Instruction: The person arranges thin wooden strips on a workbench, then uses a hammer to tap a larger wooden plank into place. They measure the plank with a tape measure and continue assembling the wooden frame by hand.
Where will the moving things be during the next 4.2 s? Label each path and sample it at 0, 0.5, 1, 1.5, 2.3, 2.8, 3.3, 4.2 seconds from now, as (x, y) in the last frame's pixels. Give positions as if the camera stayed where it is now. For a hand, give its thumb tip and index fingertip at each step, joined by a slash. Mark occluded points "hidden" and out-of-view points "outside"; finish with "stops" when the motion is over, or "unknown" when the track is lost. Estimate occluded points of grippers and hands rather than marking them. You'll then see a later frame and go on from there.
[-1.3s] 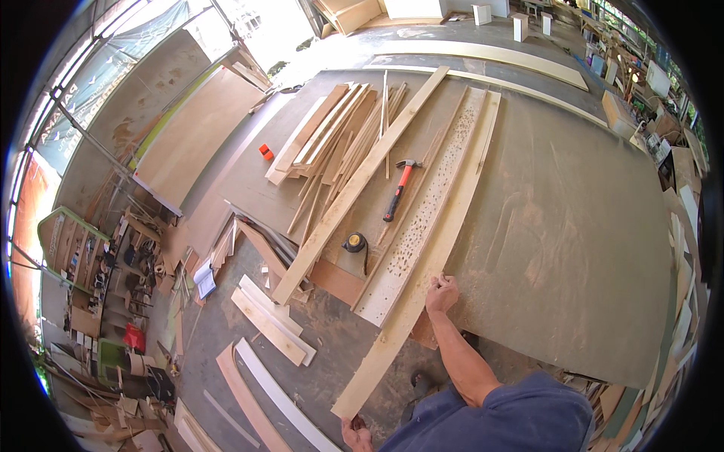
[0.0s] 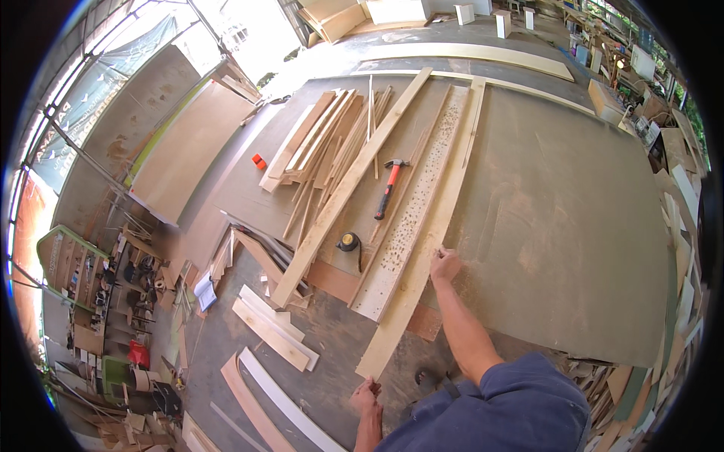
long pale wooden plank: (436, 227) (442, 219) (445, 215) (441, 223) (448, 191) (450, 194) (450, 192) (455, 180)
left hand: (368, 377)/(370, 380) (373, 369)/(376, 373) (375, 368)/(377, 373) (370, 376)/(372, 381) (387, 339)/(389, 343) (390, 336)/(391, 342) (396, 325)/(398, 329) (407, 301)/(408, 306)
right hand: (437, 250)/(440, 253) (444, 242)/(446, 244) (446, 239)/(448, 243) (444, 248)/(444, 252) (452, 214)/(453, 216) (441, 255)/(441, 255) (449, 237)/(449, 237) (440, 254)/(440, 255)

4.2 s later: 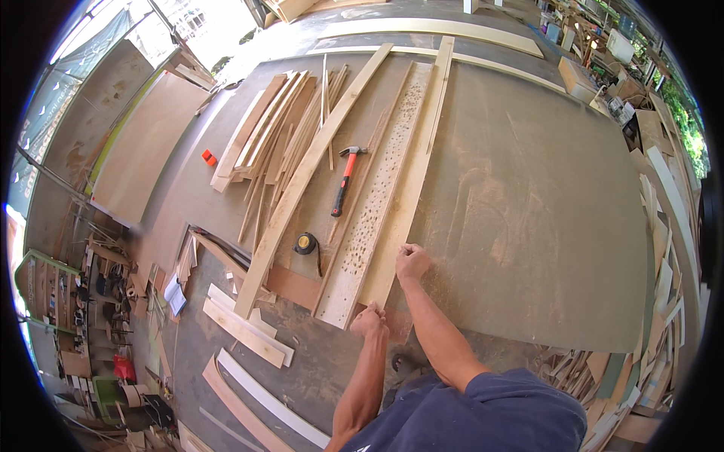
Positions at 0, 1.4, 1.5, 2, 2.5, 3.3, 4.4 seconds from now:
long pale wooden plank: (416, 168) (424, 141) (425, 138) (428, 123) (435, 122) (434, 115) (437, 111)
left hand: (373, 302)/(373, 307) (389, 260)/(389, 268) (390, 256)/(389, 264) (396, 229)/(395, 237) (396, 238)/(386, 231) (392, 223)/(408, 175) (394, 201)/(410, 156)
right hand: (403, 249)/(404, 250) (410, 230)/(410, 231) (413, 227)/(412, 227) (418, 198)/(418, 200) (406, 232)/(413, 213) (409, 226)/(417, 201) unknown

